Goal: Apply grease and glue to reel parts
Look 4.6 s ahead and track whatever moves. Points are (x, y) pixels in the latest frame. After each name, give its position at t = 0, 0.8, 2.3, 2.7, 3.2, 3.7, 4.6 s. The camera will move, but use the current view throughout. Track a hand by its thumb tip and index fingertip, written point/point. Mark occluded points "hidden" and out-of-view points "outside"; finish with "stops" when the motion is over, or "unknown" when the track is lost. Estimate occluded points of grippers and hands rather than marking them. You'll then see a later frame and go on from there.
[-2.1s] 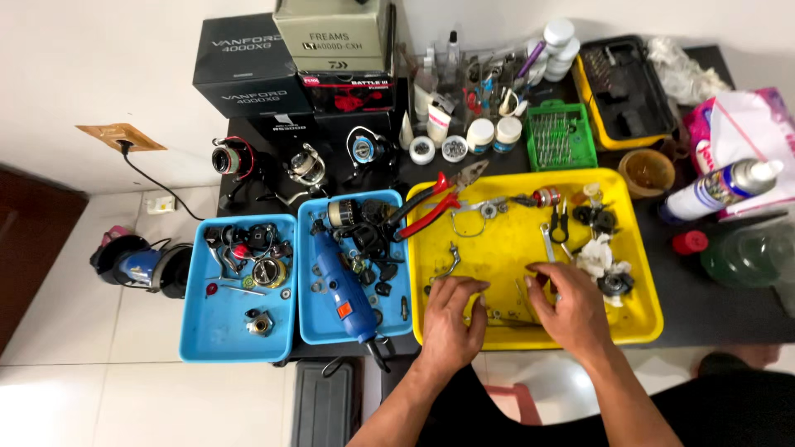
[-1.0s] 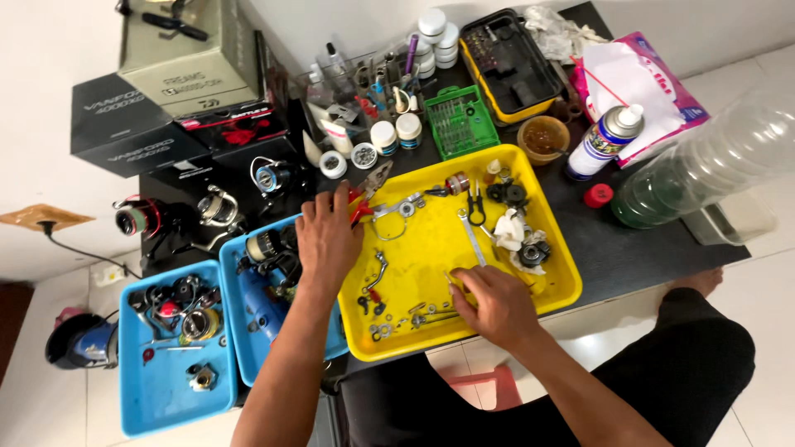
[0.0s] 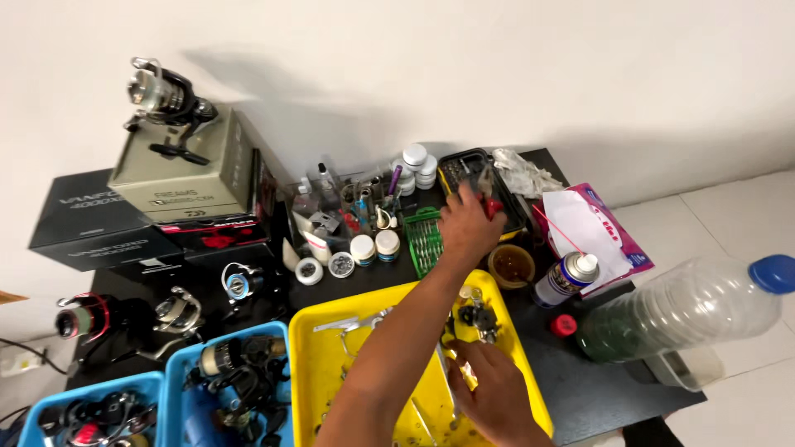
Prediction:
black reel body frame: (506, 394) (506, 394) (506, 394) (506, 394) (506, 394) (506, 394) (493, 379)
crumpled white tissue: (481, 360) (481, 360) (481, 360) (481, 360) (481, 360) (475, 362) (420, 337)
left hand: (501, 218)/(465, 186) (516, 193)/(484, 169) (334, 444)/(338, 431) outside/(301, 429) outside/(308, 427) (383, 430)/(383, 412) (347, 417)/(354, 408)
right hand: (452, 363)/(449, 345) (501, 358)/(495, 343) (450, 381)/(455, 372) (448, 383)/(449, 375) (423, 387)/(416, 375) (472, 385)/(471, 371) (510, 396)/(501, 367)

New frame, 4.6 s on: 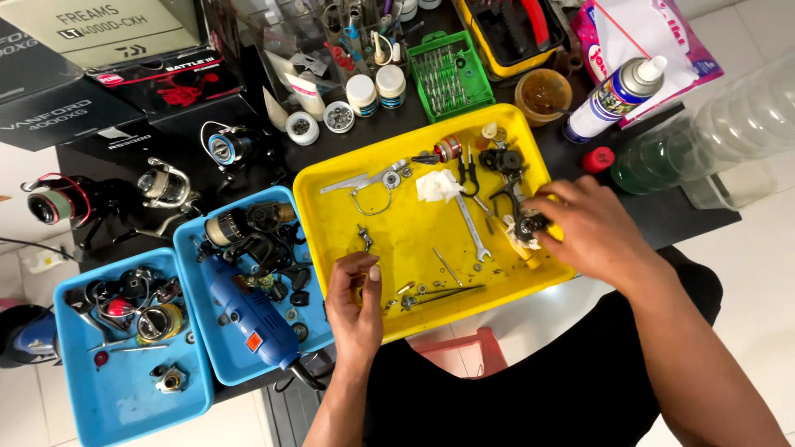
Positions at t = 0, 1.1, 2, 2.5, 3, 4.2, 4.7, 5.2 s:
black reel body frame: (522, 220) (468, 202) (413, 245) stops
black round reel side cover: (509, 161) (509, 161) (509, 161) (507, 161) (505, 161) (445, 249) stops
left hand: (370, 269)/(376, 260) (411, 264)/(405, 232) (415, 265)/(406, 245) (398, 274)/(393, 260) (397, 273)/(393, 262) (423, 283)/(414, 245) (414, 273)/(417, 244) (408, 281)/(407, 248)
right hand: (539, 235)/(530, 207) (491, 219)/(470, 184) (434, 247)/(424, 229) (489, 187)/(500, 146) (496, 168)/(494, 157) (551, 110)/(527, 66) (545, 115)/(535, 72) (538, 119)/(538, 61)

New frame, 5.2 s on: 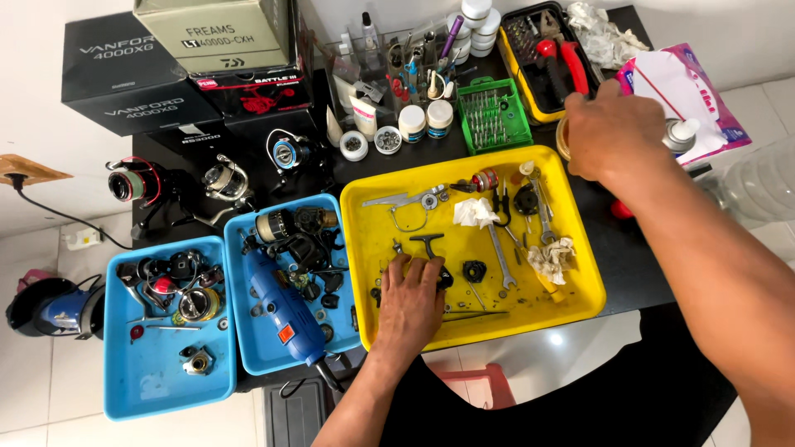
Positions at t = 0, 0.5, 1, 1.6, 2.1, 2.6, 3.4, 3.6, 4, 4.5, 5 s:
cup of amber grease: (568, 137) (459, 231) (460, 231) stops
thin black-handled brush: (592, 147) (592, 147) (592, 147) (592, 147) (592, 147) (481, 240) (490, 225) (493, 227) (494, 227) (494, 221) (507, 242)
left hand: (437, 293)/(441, 261) (432, 294)/(426, 267) (434, 293)/(430, 266) (425, 271)/(415, 254) (415, 284)/(412, 267) (436, 293)/(426, 267) (430, 292)/(421, 274) (425, 288)/(416, 270) (430, 286)/(412, 266) (431, 284)/(411, 263) (435, 277)/(416, 256)
right hand: (578, 158)/(582, 109) (467, 254)/(449, 196) (464, 254)/(449, 206) (494, 229)/(497, 210) (489, 262)/(477, 242) (475, 247)/(477, 237) (490, 225)/(485, 219) (499, 231)/(488, 221) (497, 230)/(488, 222) (486, 222)/(487, 216) (514, 242)/(520, 243)

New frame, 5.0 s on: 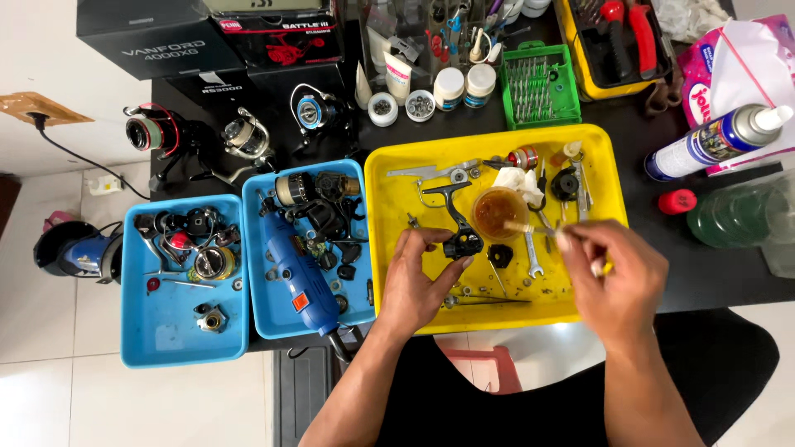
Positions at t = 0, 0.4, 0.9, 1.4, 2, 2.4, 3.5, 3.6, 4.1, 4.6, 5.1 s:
black reel body frame: (462, 238) (471, 238) (473, 240) (472, 240) (468, 241) (468, 242) (433, 241) (431, 238) (421, 237) (384, 243) (374, 247)
thin black-handled brush: (544, 231) (517, 254) (515, 254) (508, 258) (504, 266) (505, 262) (522, 226) (523, 228) (515, 227) stops
left hand: (465, 263)/(446, 238) (472, 262)/(456, 239) (474, 262)/(459, 241) (475, 263)/(459, 239) (472, 264)/(454, 239) (471, 265)/(453, 240) (441, 261)/(421, 234) (438, 261)/(418, 232) (427, 260)/(411, 231) (394, 264)/(373, 236) (384, 265)/(360, 236)
right hand: (561, 235)/(567, 237) (535, 258)/(537, 253) (533, 256)/(536, 253) (518, 259)/(518, 259) (511, 272)/(510, 273) (517, 266)/(516, 269) (534, 226)/(533, 221) (529, 230)/(533, 221) (517, 264)/(520, 250) (446, 290)/(443, 283) (392, 301)/(395, 293)

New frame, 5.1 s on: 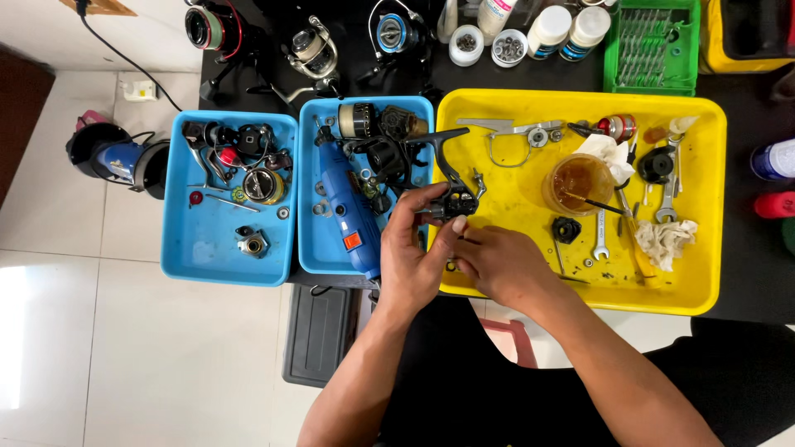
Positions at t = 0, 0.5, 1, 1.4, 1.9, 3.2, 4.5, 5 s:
black reel body frame: (455, 197) (467, 201) (524, 214) (539, 220) (540, 219) (515, 212) (550, 218) (552, 218)
thin black-handled brush: (598, 204) (598, 204) hidden hidden hidden (599, 203) (612, 247) (611, 246)
small silver gear: hidden hidden (533, 229) hidden hidden (527, 220) (565, 227) (566, 226)
left hand: (462, 219)/(443, 184) (469, 226)/(454, 188) (524, 241)/(520, 202) (532, 244)/(536, 209) (537, 245)/(541, 208) (519, 239)/(508, 199) (561, 249)/(534, 215) (565, 248)/(532, 220)
right hand: (448, 260)/(451, 252) (463, 257)/(468, 249) (542, 225)/(544, 222) (553, 230)/(561, 224) (552, 244)/(562, 211) (605, 212)/(612, 193) (639, 263)/(645, 249) (633, 257)/(640, 251)

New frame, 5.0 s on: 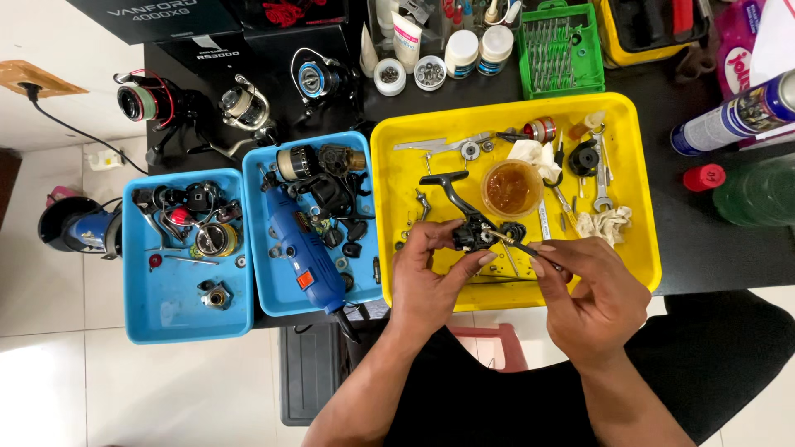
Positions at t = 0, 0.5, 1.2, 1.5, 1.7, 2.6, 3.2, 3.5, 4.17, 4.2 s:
black reel body frame: (472, 230) (472, 231) (477, 233) (474, 233) (473, 234) (474, 235) (460, 221) (461, 217) (485, 216) (487, 216)
thin black-handled brush: (524, 248) (520, 251) (522, 253) (522, 253) (527, 255) (529, 254) (520, 185) (524, 184) (545, 231) (544, 231)
small silver gear: (486, 235) (485, 235) (489, 235) (487, 235) (488, 236) (487, 236) (472, 225) (473, 221) (498, 218) (499, 218)
left hand: (487, 256)/(455, 234) (486, 257)/(457, 226) (488, 261)/(461, 230) (486, 264)/(458, 232) (485, 265)/(457, 234) (486, 266)/(456, 238) (474, 248)/(444, 221) (475, 243)/(446, 216) (497, 244)/(470, 212) (498, 244)/(471, 213)
right hand: (538, 257)/(544, 251) (530, 261)/(537, 255) (533, 269)/(538, 265) (539, 268)/(541, 261) (545, 266)/(548, 259) (551, 267)/(549, 252) (531, 185)/(524, 181) (541, 187)/(532, 183) (578, 237)/(585, 223) (572, 240)/(580, 226)

